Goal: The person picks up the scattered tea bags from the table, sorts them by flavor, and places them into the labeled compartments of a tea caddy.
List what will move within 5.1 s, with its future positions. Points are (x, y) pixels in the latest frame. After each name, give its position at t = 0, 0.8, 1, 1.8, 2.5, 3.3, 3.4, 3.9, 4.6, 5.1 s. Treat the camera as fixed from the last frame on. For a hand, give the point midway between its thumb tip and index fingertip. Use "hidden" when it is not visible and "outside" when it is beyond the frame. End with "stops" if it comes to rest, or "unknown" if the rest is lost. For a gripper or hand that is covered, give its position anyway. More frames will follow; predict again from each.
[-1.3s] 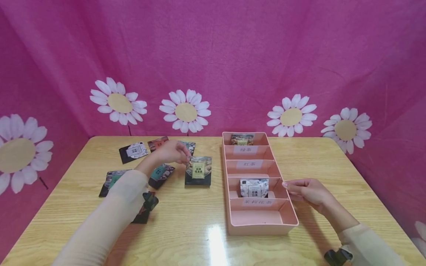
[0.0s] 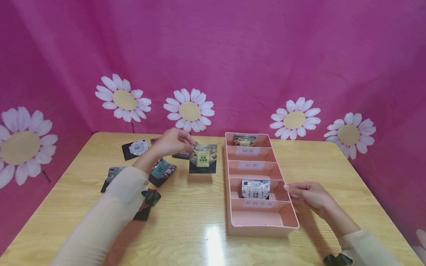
yellow-labeled tea bag: (203, 159) (213, 149) (216, 145) (225, 140) (232, 136) (241, 131) (241, 131) (240, 137) stops
left hand: (197, 146) (207, 137) (209, 133) (218, 129) (226, 125) (233, 122) (233, 122) (234, 129) (225, 130) (213, 136)

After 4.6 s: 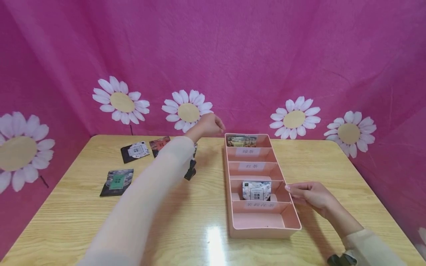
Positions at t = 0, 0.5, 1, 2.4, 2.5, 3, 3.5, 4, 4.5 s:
green floral tea bag: (161, 173) (161, 173) (161, 173) (164, 176) (166, 177) (180, 185) (182, 188) stops
left hand: (225, 131) (212, 138) (201, 148) (167, 171) (168, 171) (181, 179) (183, 176) stops

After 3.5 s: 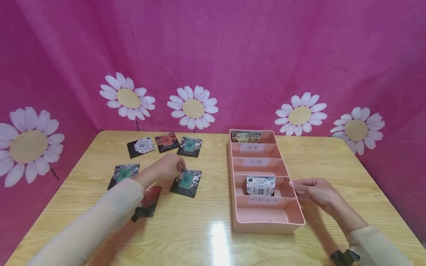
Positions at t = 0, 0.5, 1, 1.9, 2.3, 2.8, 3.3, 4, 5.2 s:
green floral tea bag: (186, 182) (187, 182) (187, 184) (191, 186) (192, 186) (193, 187) (197, 185) (202, 180) (208, 170)
left hand: (187, 172) (187, 168) (188, 171) (188, 173) (188, 172) (191, 172) (194, 169) (200, 166) (205, 157)

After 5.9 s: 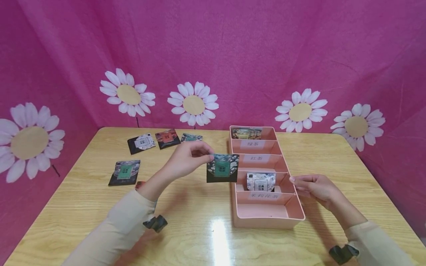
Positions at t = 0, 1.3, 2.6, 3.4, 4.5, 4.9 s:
green floral tea bag: (222, 168) (256, 180) (264, 205) (260, 206) stops
left hand: (216, 155) (246, 162) (258, 192) (253, 182) (179, 173) (158, 186)

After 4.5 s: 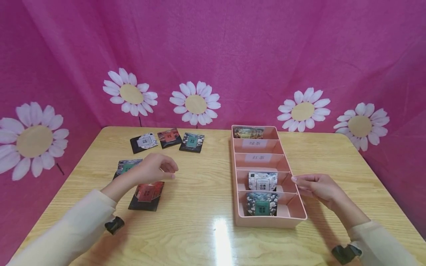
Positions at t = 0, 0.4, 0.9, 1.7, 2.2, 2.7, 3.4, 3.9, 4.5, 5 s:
red tea bag: (146, 195) (146, 195) (152, 194) (168, 188) (179, 182) (183, 181) stops
left hand: (180, 172) (160, 185) (153, 191) (168, 186) (180, 181) (184, 177) (181, 175) stops

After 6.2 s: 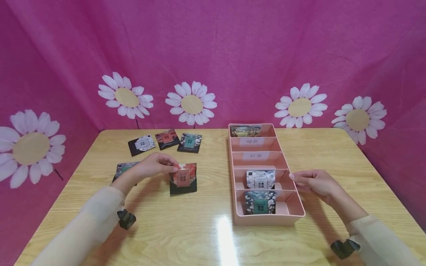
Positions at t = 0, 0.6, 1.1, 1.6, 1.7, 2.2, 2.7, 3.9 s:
red tea bag: (183, 179) (188, 177) (196, 172) (203, 163) (205, 163) (220, 155) (232, 151) (255, 149)
left hand: (182, 166) (188, 164) (194, 159) (201, 151) (202, 150) (215, 143) (226, 140) (248, 138)

